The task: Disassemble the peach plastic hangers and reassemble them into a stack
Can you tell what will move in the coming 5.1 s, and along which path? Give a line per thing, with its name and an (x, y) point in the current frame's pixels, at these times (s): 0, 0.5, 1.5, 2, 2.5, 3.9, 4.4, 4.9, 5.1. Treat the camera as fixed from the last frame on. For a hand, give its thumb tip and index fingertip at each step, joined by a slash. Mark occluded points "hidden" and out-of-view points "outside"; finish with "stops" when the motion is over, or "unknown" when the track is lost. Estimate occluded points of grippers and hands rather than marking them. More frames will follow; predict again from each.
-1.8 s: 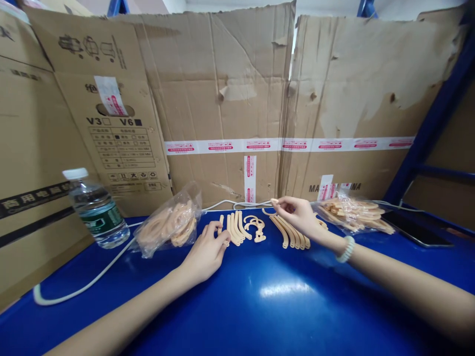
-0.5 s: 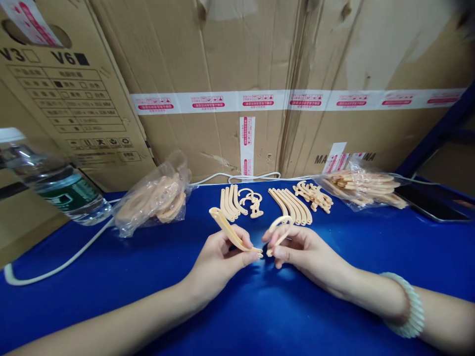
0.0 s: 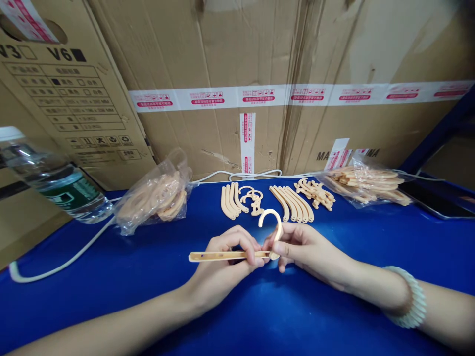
peach plastic hanger hook: (278, 220) (281, 220) (282, 218) (278, 218) (278, 221) (274, 222) (266, 216) (257, 220) (257, 221)
peach plastic hanger arm: (226, 256) (234, 257) (232, 255) (231, 261) (231, 267) (234, 233) (230, 230) stops
peach plastic hanger arm: (282, 202) (282, 202) (282, 202) (282, 202) (282, 202) (282, 202) (282, 202) (286, 199) (293, 198)
left hand: (266, 258)/(253, 268) (268, 259)/(255, 273) (266, 257)/(253, 272) (266, 257)/(256, 275) (265, 261)/(258, 281) (272, 256)/(253, 245) (267, 250)/(249, 238) (268, 250)/(252, 241) (269, 248)/(254, 238)
right hand: (271, 249)/(269, 249) (267, 249)/(273, 250) (269, 245)/(275, 245) (272, 243)/(273, 248) (268, 248)/(275, 254) (266, 250)/(272, 246) (289, 214)/(283, 218) (290, 212)/(282, 216) (306, 198)/(298, 195)

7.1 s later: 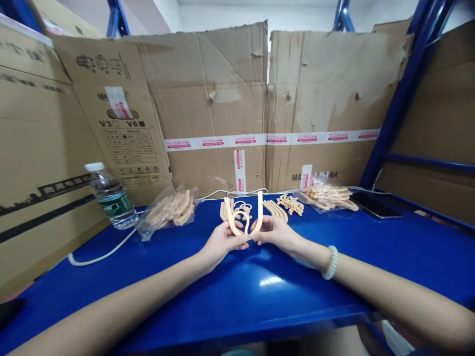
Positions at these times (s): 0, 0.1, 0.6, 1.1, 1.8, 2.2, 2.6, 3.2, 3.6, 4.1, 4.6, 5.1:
peach plastic hanger hook: (247, 216) (243, 217) (246, 214) (258, 231) (256, 226) (256, 223) (256, 223) (255, 223) (256, 224) (255, 223) (254, 218) (253, 218)
peach plastic hanger arm: (232, 222) (229, 222) (224, 226) (235, 253) (232, 248) (233, 244) (234, 245) (232, 243) (234, 248) (232, 243) (233, 238) (232, 239)
peach plastic hanger arm: (260, 215) (264, 220) (271, 230) (278, 248) (275, 241) (274, 238) (274, 237) (274, 238) (277, 242) (274, 237) (274, 233) (275, 232)
left hand: (252, 237)/(241, 227) (248, 231)/(240, 225) (217, 215)/(218, 214) (223, 259)/(217, 256) (219, 249)/(217, 253) (218, 244)/(219, 248) (217, 244)/(217, 248) (214, 243)/(216, 245) (214, 248)/(216, 251) (212, 243)/(214, 246) (214, 241)/(215, 240) (209, 245)/(213, 243)
right hand: (249, 236)/(253, 228) (258, 230)/(259, 221) (282, 233)/(279, 226) (293, 248)/(291, 241) (292, 241)/(290, 238) (292, 237)/(290, 235) (293, 235)/(292, 234) (293, 236)/(294, 234) (296, 242)/(296, 239) (292, 235)/(291, 235) (293, 235)/(292, 231) (297, 238)/(292, 229)

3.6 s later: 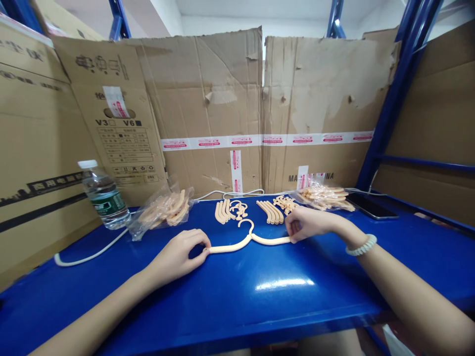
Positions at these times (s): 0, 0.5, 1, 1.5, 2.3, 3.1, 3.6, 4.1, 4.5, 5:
peach plastic hanger arm: (228, 248) (226, 243) (228, 238) stops
peach plastic hanger hook: (237, 203) (237, 203) (237, 203) (237, 203) (237, 203) (237, 203) (237, 203) (237, 203) (237, 202) (238, 192)
peach plastic hanger arm: (217, 214) (217, 214) (217, 214) (217, 214) (217, 214) (217, 214) (218, 211) (215, 208) (214, 210) (209, 201)
left hand: (206, 247)/(209, 251) (205, 243)/(207, 245) (207, 240)/(209, 240) (202, 244)/(206, 242) (201, 227)/(211, 233) (206, 222)/(219, 220) (207, 222)/(220, 217) (209, 224)/(221, 220) (211, 223)/(219, 225) (206, 213)/(211, 215)
right hand: (292, 241)/(292, 239) (288, 235)/(287, 235) (288, 235)/(287, 230) (293, 237)/(288, 229) (283, 218)/(288, 218) (278, 219)/(281, 221) (280, 215)/(281, 217) unknown

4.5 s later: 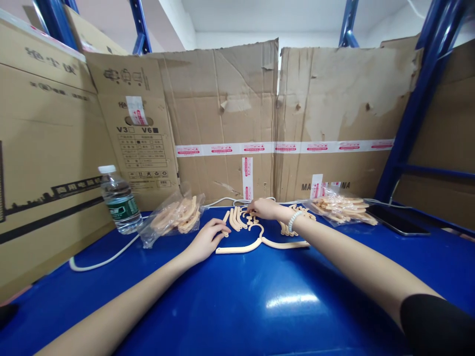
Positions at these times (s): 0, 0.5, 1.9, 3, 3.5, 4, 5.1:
peach plastic hanger hook: (250, 211) (253, 201) (271, 221) (268, 228) (268, 231) (262, 234) (258, 229)
peach plastic hanger arm: (226, 218) (221, 209) (227, 244) (233, 258) (232, 254) (236, 244) (234, 242)
left hand: (224, 232)/(231, 234) (219, 222)/(225, 223) (251, 249)/(242, 252) (255, 261)/(252, 269) (257, 260)/(250, 258) (263, 270)/(252, 265) (262, 261)/(250, 256)
right hand: (249, 215)/(248, 212) (252, 203)/(252, 203) (262, 243)/(262, 245) (258, 250)/(266, 252) (257, 254)/(263, 257) (260, 245)/(261, 249) (277, 221)/(274, 224)

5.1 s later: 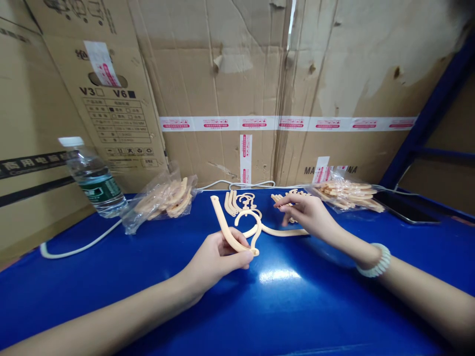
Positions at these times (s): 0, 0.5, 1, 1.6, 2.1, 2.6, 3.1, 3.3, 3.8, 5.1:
peach plastic hanger hook: (258, 219) (257, 220) (244, 226) (240, 242) (253, 233) (240, 213) (260, 202) (260, 208) stops
peach plastic hanger arm: (227, 232) (226, 231) (224, 229) (225, 236) (231, 233) (219, 220) (229, 225) (234, 235) stops
peach plastic hanger arm: (282, 206) (257, 225) (271, 207) (268, 220) (268, 224) (279, 232) (284, 228) stops
left hand: (260, 254)/(247, 247) (258, 257)/(247, 247) (259, 255)/(248, 247) (259, 263)/(250, 254) (258, 267)/(249, 260) (249, 242)/(241, 237) (223, 224)/(218, 222) (222, 235)/(217, 238) (222, 239)/(222, 242) (216, 229)/(218, 232)
right hand: (279, 207)/(274, 210) (272, 217)/(269, 218) (266, 235)/(264, 211) (261, 248)/(256, 236) (258, 256)/(258, 248) (274, 241)/(275, 235) (299, 229)/(299, 229) (301, 232)/(299, 233) (299, 240)/(295, 229) (294, 210)/(300, 213)

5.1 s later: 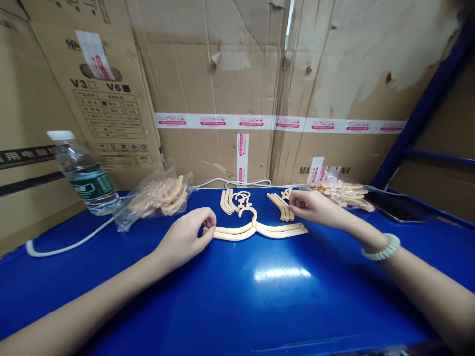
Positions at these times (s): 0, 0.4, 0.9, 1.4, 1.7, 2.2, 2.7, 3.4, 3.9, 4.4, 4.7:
left hand: (211, 227)/(213, 229) (210, 229)/(211, 233) (217, 226)/(213, 226) (214, 225)/(217, 226) (210, 229)/(211, 228) (206, 233)/(205, 232) (208, 230)/(200, 232) (207, 228)/(203, 230) (206, 230)/(199, 231) (201, 213)/(197, 216) (198, 198)/(200, 198)
right hand: (289, 208)/(294, 211) (289, 209)/(299, 211) (290, 208)/(294, 213) (288, 209)/(290, 213) (287, 210)/(288, 213) (287, 211)/(287, 214) (287, 212)/(287, 215) (286, 212)/(287, 215) (288, 210)/(287, 213) (294, 199)/(294, 203) (281, 194)/(280, 197)

